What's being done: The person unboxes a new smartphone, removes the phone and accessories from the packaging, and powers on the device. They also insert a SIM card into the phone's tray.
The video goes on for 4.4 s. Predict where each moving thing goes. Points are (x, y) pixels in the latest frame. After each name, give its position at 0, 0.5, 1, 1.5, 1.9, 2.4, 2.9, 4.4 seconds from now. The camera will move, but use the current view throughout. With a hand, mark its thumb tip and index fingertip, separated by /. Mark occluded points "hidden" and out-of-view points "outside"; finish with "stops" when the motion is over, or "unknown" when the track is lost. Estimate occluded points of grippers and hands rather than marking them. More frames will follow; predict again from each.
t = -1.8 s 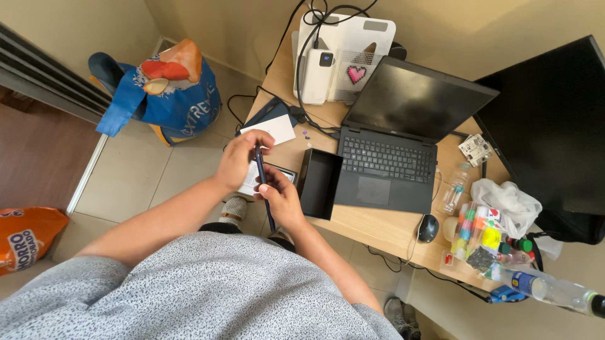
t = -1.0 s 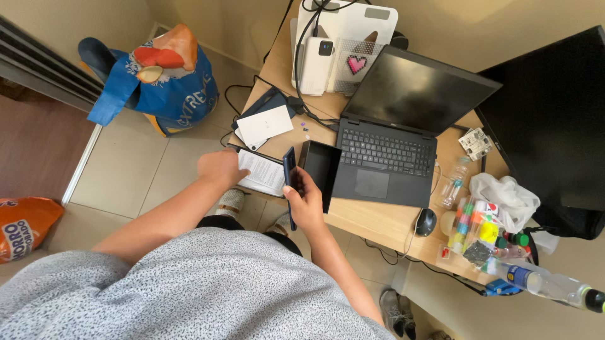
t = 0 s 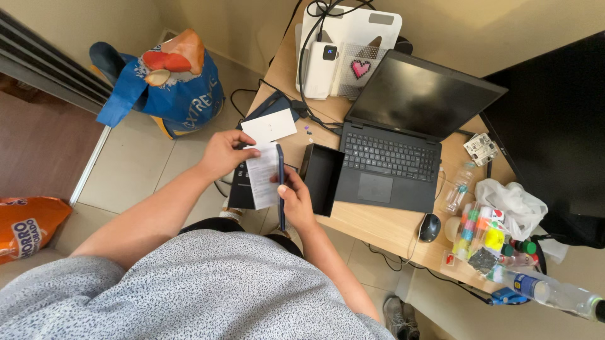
dark blue smartphone: (281, 185) (287, 184) (288, 184) (289, 181) (286, 181) (288, 184) (286, 191) (280, 165)
white leaflet with black booklet: (258, 177) (267, 177) (267, 173) (264, 168) (259, 159) (251, 115) (281, 119) (268, 128)
left hand: (257, 155)/(253, 144) (259, 173)/(264, 164) (264, 180)/(266, 160) (260, 173)/(267, 154) (249, 160)/(253, 143) (235, 116)/(235, 95) (271, 113)/(277, 98) (258, 161)/(277, 154)
right hand: (281, 189)/(277, 169) (285, 188)/(287, 168) (289, 186)/(287, 168) (297, 183)/(282, 174) (290, 183)/(280, 169) (293, 186)/(281, 173) (310, 182)/(282, 173) (285, 201)/(312, 149)

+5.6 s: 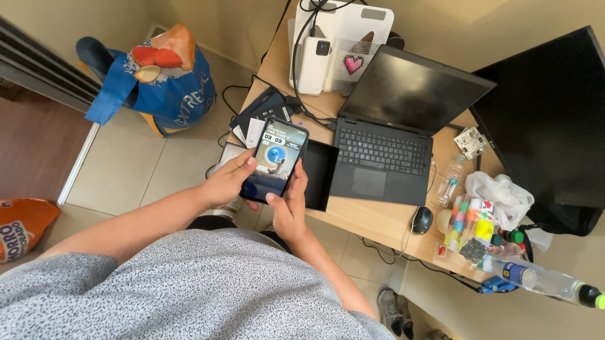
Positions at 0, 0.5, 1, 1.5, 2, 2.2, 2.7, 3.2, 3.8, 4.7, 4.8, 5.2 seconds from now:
dark blue smartphone: (274, 161) (275, 161) (278, 163) (277, 163) (278, 164) (278, 163) (267, 158) (216, 144) (216, 148) (210, 143) (211, 141) (205, 135)
translucent plastic phone sleeve: (232, 155) (232, 155) (232, 155) (232, 155) (232, 155) (232, 155) (232, 155) (232, 155) (255, 160) (251, 160) (255, 161) (247, 158)
left hand: (253, 158)/(268, 150) (255, 158)/(269, 149) (255, 158)/(270, 149) (256, 157)/(270, 149) (257, 161)/(265, 152) (257, 160)/(265, 150) (251, 150)/(265, 152) (194, 130)/(213, 131) (194, 134)/(215, 135) (187, 130)/(209, 133) (187, 129)/(210, 132) (179, 122)/(204, 121)
right hand: (271, 198)/(295, 157) (272, 201)/(295, 156) (283, 181)/(299, 161) (299, 178)/(301, 162) (300, 171)/(301, 161) (311, 176)/(299, 164) (305, 177)/(288, 154) (271, 178)/(269, 171) (270, 175)/(270, 176) (261, 175)/(255, 169) (238, 182)/(244, 167) (245, 175)/(247, 172)

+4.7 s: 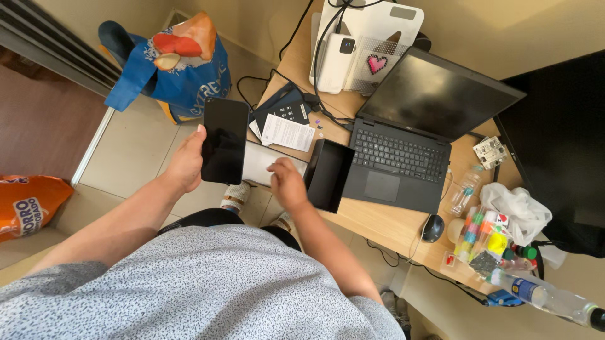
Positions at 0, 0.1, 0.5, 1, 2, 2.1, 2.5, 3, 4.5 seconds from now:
white leaflet with black booklet: (288, 127) (288, 127) (288, 127) (288, 127) (288, 127) (288, 127) (288, 127) (277, 127) (262, 167)
translucent plastic phone sleeve: (268, 165) (273, 167) (263, 161) (380, 174) (276, 166) (275, 164) (275, 169) (270, 172) hidden
left hand: (202, 126)/(223, 130) (201, 125)/(224, 129) (194, 118)/(219, 118) (200, 115)/(225, 117) (193, 125)/(214, 126) (191, 126)/(212, 127) (191, 124)/(215, 127) (188, 129)/(211, 131) (197, 121)/(220, 119)
right hand: (272, 174)/(268, 168) (250, 181)/(257, 166) (257, 174)/(259, 171) (392, 184)/(393, 186) (251, 174)/(251, 173) (251, 169)/(253, 170) (245, 169)/(250, 171) (280, 145)/(279, 109) (271, 161)/(271, 161)

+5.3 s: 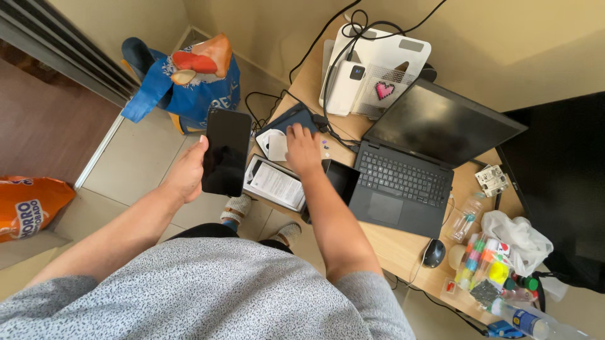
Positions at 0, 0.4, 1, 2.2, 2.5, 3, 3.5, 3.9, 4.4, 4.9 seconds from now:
dark blue smartphone: (226, 152) (229, 153) (243, 155) (255, 172) (250, 186) (261, 196) (264, 189) stops
white card envelope: (282, 147) (284, 154) (288, 201) (292, 213) stops
left hand: (204, 138)/(226, 139) (207, 139)/(227, 141) (225, 138)/(243, 142) (239, 170)/(273, 170) (245, 164)/(261, 185) (259, 174)/(267, 188) (267, 195)/(277, 182) (275, 195)/(250, 132) (275, 194)/(256, 134) (278, 206)/(263, 137)
right hand: (291, 152)/(291, 131) (294, 155)/(295, 149) (280, 179)/(284, 179) (265, 200)/(265, 187) (292, 182)/(299, 173) (308, 191)/(308, 191) (293, 199)/(292, 197) (295, 197)/(294, 195) (295, 196)/(294, 194) (286, 195)/(286, 193)

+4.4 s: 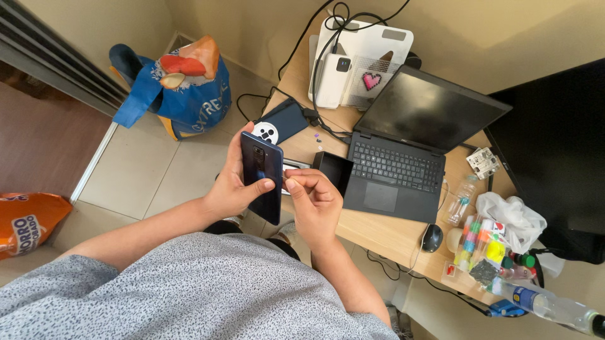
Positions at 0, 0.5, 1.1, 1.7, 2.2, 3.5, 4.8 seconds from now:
dark blue smartphone: (262, 177) (263, 180) (266, 192) (257, 200) (265, 200) (277, 214) (278, 212)
metal SIM ejector pin: (286, 178) (279, 189) (271, 186) (274, 188) (321, 171) hidden hidden
left hand: (272, 182)/(249, 126) (275, 194)/(256, 129) (277, 198)/(276, 153) (271, 203)/(291, 167) (272, 198)/(301, 186) (279, 190)/(276, 188) (272, 174)/(272, 182)
right hand: (292, 182)/(290, 181) (282, 182)/(282, 181) (277, 181)/(278, 176) (285, 188)/(281, 183) (330, 169)/(329, 168) (312, 173)/(316, 173) (317, 173)/(320, 174)

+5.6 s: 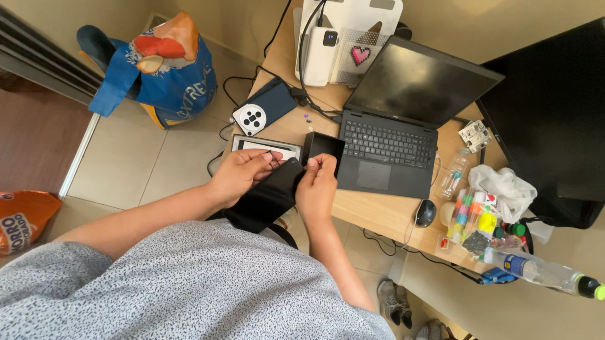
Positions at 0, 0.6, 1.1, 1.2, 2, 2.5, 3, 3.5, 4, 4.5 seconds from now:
black phone box lid: (323, 151) (323, 151) (323, 151) (323, 151) (330, 165) (332, 181) (323, 175) (314, 180) stops
left hand: (268, 157)/(280, 160) (270, 162)/(282, 167) (273, 165)/(282, 172) (274, 165)/(284, 172) (275, 171)/(283, 178) (282, 168)/(289, 175) (282, 168)/(289, 174) (280, 167)/(289, 173) (282, 160)/(291, 168) (281, 150)/(290, 156)
right hand: (314, 159)/(315, 162) (315, 178)/(313, 180) (313, 177)/(310, 180) (314, 176)/(311, 179) (333, 176)/(333, 176) (326, 184)/(322, 182) (303, 197)/(302, 187) (342, 208)/(341, 209) (316, 185)/(316, 182) (332, 149)/(333, 148)

